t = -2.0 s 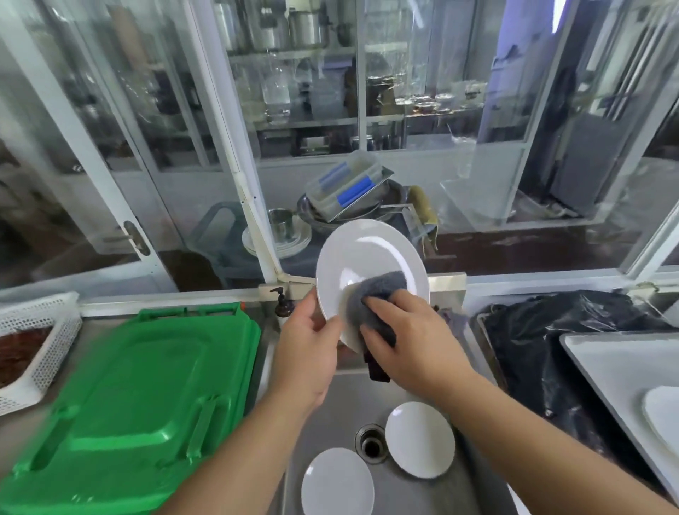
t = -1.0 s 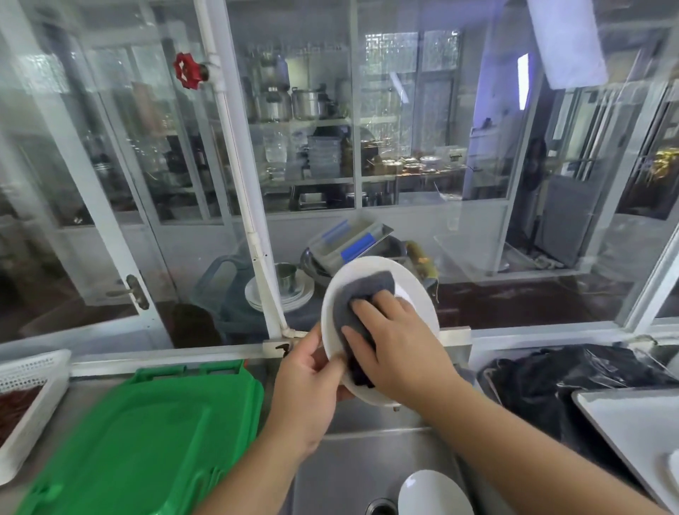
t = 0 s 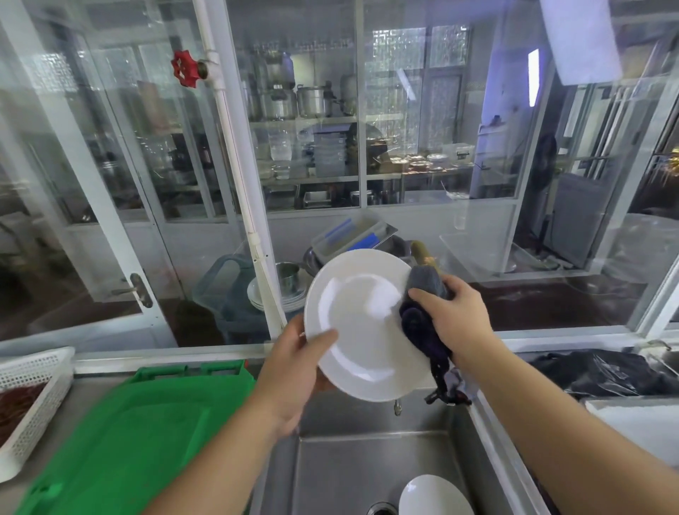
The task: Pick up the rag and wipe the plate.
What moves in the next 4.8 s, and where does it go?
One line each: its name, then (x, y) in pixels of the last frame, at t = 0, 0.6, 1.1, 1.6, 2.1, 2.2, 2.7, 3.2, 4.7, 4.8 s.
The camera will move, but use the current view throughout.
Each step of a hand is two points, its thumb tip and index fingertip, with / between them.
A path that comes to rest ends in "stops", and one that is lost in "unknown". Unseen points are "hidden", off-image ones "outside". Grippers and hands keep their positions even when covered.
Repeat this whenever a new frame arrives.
white round plate: (369, 325) (365, 299) (364, 313) (362, 295) (354, 313) (356, 315) (361, 312) (376, 327) (386, 346) (391, 344)
dark gray rag: (423, 313) (414, 319) (427, 310) (397, 345) (419, 313) (421, 310) (389, 358) (411, 282) (435, 391) (440, 392)
left hand: (337, 335)/(331, 311) (342, 327)/(347, 302) (330, 320)/(334, 302) (350, 339)/(338, 299) (308, 333)/(315, 311) (313, 345)/(319, 316) (341, 350)/(345, 310) (352, 362)/(354, 325) (376, 399)/(392, 346) (366, 376)/(365, 324)
right hand: (412, 288)/(420, 281) (410, 285)/(421, 288) (415, 286)/(426, 275) (394, 315)/(409, 316) (403, 293)/(417, 280) (404, 292)/(425, 270) (376, 359)/(382, 337) (402, 282)/(406, 260) (424, 338)/(403, 334) (430, 340)/(415, 335)

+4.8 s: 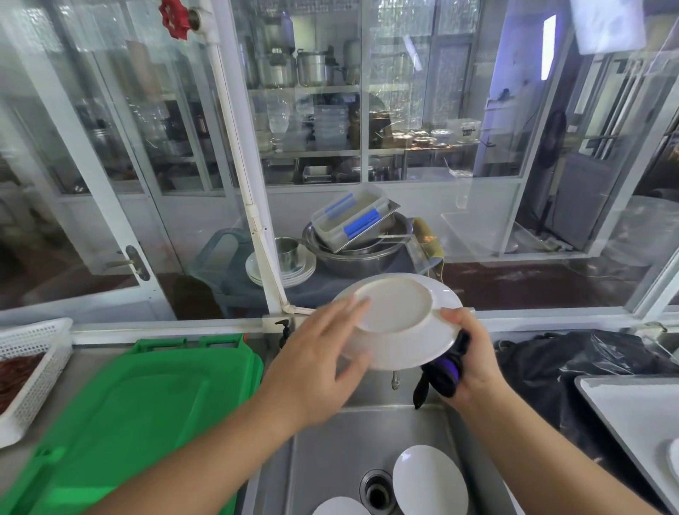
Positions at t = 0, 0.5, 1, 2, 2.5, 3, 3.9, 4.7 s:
white round plate: (395, 320) (390, 318) (382, 335) (378, 322) (376, 305) (388, 341) (380, 303) (376, 296)
dark gray rag: (443, 368) (444, 378) (457, 319) (416, 272) (436, 315) (434, 288) (446, 306) (415, 348)
left hand: (369, 351)/(368, 298) (348, 324)/(355, 316) (358, 342)/(363, 326) (360, 339)/(367, 317) (363, 332)/(368, 312) (361, 314)/(366, 312) (328, 288)/(344, 286) (367, 323)/(370, 298)
right hand: (435, 316)/(419, 311) (441, 317)/(418, 302) (455, 283)/(450, 280) (398, 239)/(394, 232) (428, 272)/(422, 277) (415, 254)/(410, 249) (434, 268)/(434, 274) (411, 307)/(402, 310)

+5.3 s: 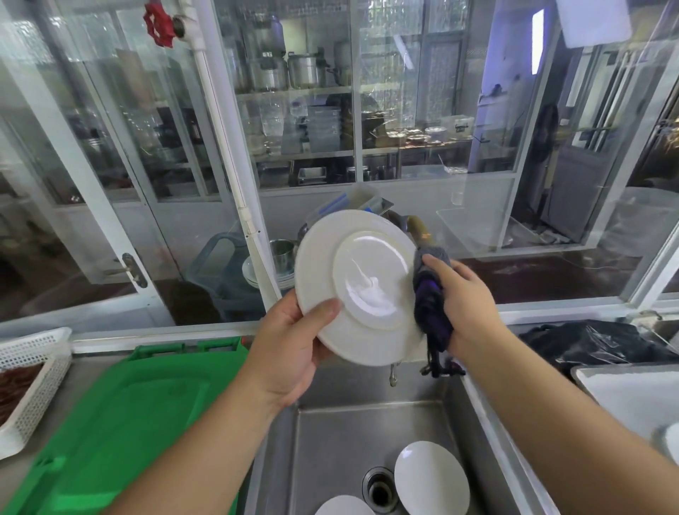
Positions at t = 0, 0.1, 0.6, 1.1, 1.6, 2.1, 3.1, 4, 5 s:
white round plate: (360, 288) (356, 281) (351, 289) (340, 286) (339, 293) (348, 313) (367, 278) (367, 325) (378, 390)
dark gray rag: (430, 299) (419, 314) (420, 314) (376, 318) (384, 271) (358, 288) (382, 357) (432, 374) (456, 460)
left hand: (341, 305)/(339, 284) (339, 306)/(339, 281) (326, 302)/(322, 274) (332, 298)/(331, 285) (331, 307)/(332, 290) (341, 317)/(347, 314) (353, 324)/(350, 321) (316, 358)/(361, 343) (314, 378)/(325, 363)
right hand: (421, 258)/(421, 266) (417, 272)/(416, 281) (417, 274)/(416, 280) (365, 315)/(367, 302) (375, 263)/(379, 240) (348, 298)/(348, 271) (373, 327)/(357, 340) (416, 318)/(393, 313) (428, 392)/(421, 379)

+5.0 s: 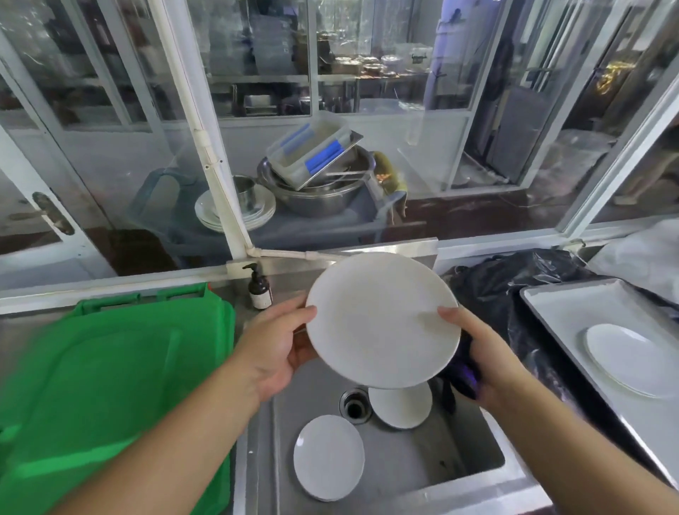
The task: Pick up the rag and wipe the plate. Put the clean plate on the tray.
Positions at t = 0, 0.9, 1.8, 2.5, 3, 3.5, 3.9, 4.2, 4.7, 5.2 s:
white round plate: (383, 319) outside outside (676, 370) (647, 357) (635, 357) (631, 358) (641, 356) (646, 361) (646, 361)
dark gray rag: (462, 372) outside outside outside outside (674, 346) (667, 348) outside outside (661, 458)
left hand: (316, 313)/(325, 297) outside outside (641, 374)/(635, 367) (611, 365)/(620, 359) (601, 361)/(608, 369) (601, 363)/(606, 371) (608, 360)/(613, 368) (651, 394)/(619, 384) outside
right hand: (436, 316)/(422, 305) outside outside outside outside/(678, 331) (672, 350)/(662, 333) (669, 352)/(654, 337) outside/(675, 333) outside outside/(634, 445)

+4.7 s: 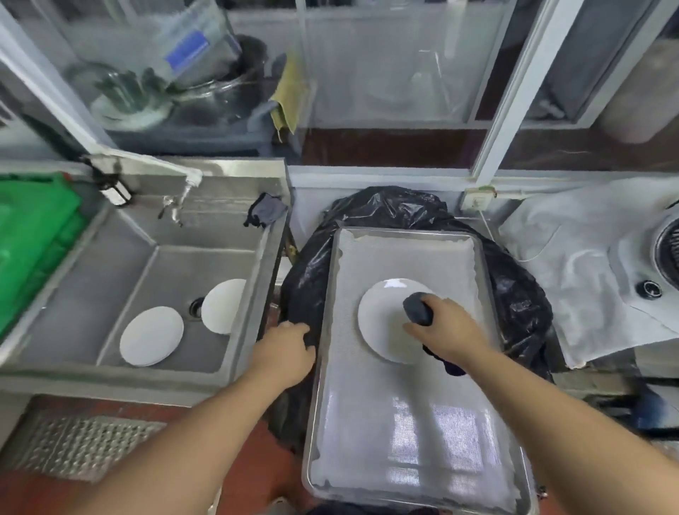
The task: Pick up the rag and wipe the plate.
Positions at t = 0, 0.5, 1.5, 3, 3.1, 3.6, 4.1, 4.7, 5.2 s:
dark gray rag: (422, 319) (220, 386) (48, 345) (152, 327) (159, 328) (183, 330) (182, 332) (161, 327) (109, 292)
white round plate: (151, 336) (151, 336) (151, 336) (151, 336) (151, 336) (158, 338) (155, 336) (126, 327) (77, 275)
left hand: (313, 343)/(309, 329) (109, 468)/(114, 435) outside (96, 339)/(104, 337) (105, 341)/(111, 338) (123, 338)/(126, 337) (120, 336)/(128, 336) (100, 328)/(109, 321) (45, 285)/(53, 267)
right hand: (409, 323)/(416, 302) (209, 404)/(217, 371) (43, 355)/(56, 344) (149, 330)/(152, 330) (158, 332)/(158, 332) (178, 331)/(186, 332) (177, 333)/(184, 334) (156, 324)/(165, 325) (101, 272)/(122, 277)

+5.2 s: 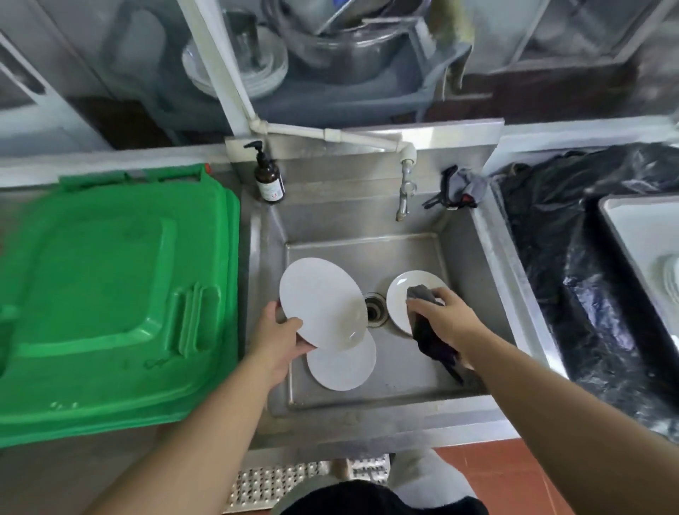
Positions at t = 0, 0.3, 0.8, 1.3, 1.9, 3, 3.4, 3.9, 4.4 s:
dark gray rag: (426, 323) (452, 253) (504, 85) (475, 14) (489, 36) (574, 12) (622, 25) outside (573, 57)
white round plate: (323, 304) (350, 246) (461, 159) (505, 122) (411, 10) (496, 32) (501, 83) (493, 132) (453, 69)
left hand: (302, 324)/(290, 298) (326, 278)/(312, 245) (426, 223)/(433, 165) (436, 188)/(467, 105) (369, 100)/outside (458, 135)/(432, 6) (507, 144)/(462, 71) (452, 125)/(484, 101) (495, 121)/(470, 55)
right hand: (409, 299)/(420, 299) (447, 221)/(445, 226) (493, 148)/(482, 102) (475, 103)/(453, 41) (480, 72)/(467, 24) outside (606, 2)/outside outside (580, 15)/outside

